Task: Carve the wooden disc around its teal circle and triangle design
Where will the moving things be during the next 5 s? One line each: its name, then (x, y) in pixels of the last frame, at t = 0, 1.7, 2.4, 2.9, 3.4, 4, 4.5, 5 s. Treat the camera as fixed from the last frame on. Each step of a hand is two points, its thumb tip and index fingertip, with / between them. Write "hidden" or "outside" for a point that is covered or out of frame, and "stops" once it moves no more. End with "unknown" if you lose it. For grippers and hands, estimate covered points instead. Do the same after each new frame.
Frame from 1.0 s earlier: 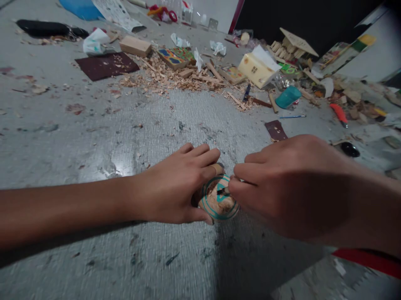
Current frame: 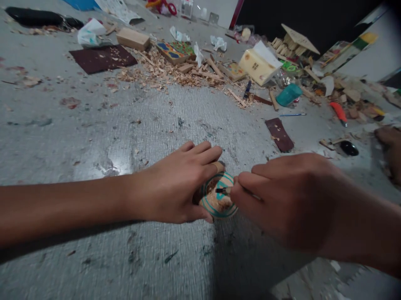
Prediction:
wooden disc with teal circle and triangle: (219, 196) (219, 196) (221, 195) (219, 195) (220, 196) (217, 183) (198, 134) (178, 83)
wood-handled carving chisel: hidden hidden (243, 196) (231, 191) (229, 194) (275, 169) (275, 176) (281, 183)
left hand: (216, 222)/(219, 181) (218, 221)/(219, 182) (217, 223)/(219, 177) (216, 220)/(218, 180) (215, 221)/(221, 180) (210, 202)/(219, 166) (165, 94)/(206, 109) (167, 93)/(186, 73)

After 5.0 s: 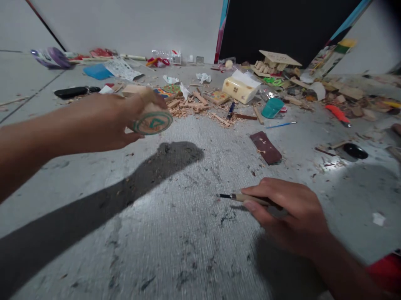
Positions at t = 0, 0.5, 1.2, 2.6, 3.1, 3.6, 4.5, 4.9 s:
wooden disc with teal circle and triangle: (152, 122) (210, 196) (208, 192) stops
wood-handled carving chisel: (246, 198) (259, 183) (247, 192) (244, 194) stops
left hand: (145, 130)/(161, 112) (202, 219)/(220, 182) (200, 187)/(197, 191) (202, 185)/(197, 192) (191, 155)/(190, 159) (202, 195)/(198, 197) (204, 190)/(200, 196) (204, 185)/(200, 192)
right hand: (247, 195)/(243, 200) (260, 184)/(255, 185) (252, 190)/(248, 193) (249, 192)/(247, 195) (250, 192)/(248, 196) (252, 192)/(249, 196) (248, 193)/(246, 196) (248, 193)/(247, 196)

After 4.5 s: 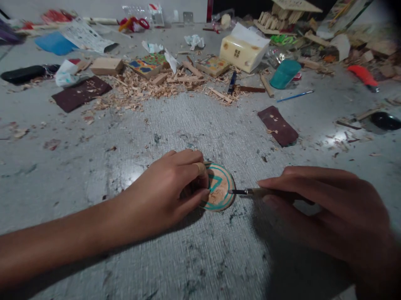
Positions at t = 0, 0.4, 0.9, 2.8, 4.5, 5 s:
wood-handled carving chisel: (260, 193) (260, 193) (260, 194) (251, 194) (253, 201) (254, 198)
left hand: (207, 187)/(203, 195) (207, 181)/(202, 191) (191, 153)/(191, 150) unknown
right hand: (266, 190)/(264, 195) (266, 190)/(264, 194) (267, 191)/(263, 195) (248, 197)/(252, 197) (256, 200)/(244, 185) (257, 198)/(245, 184)

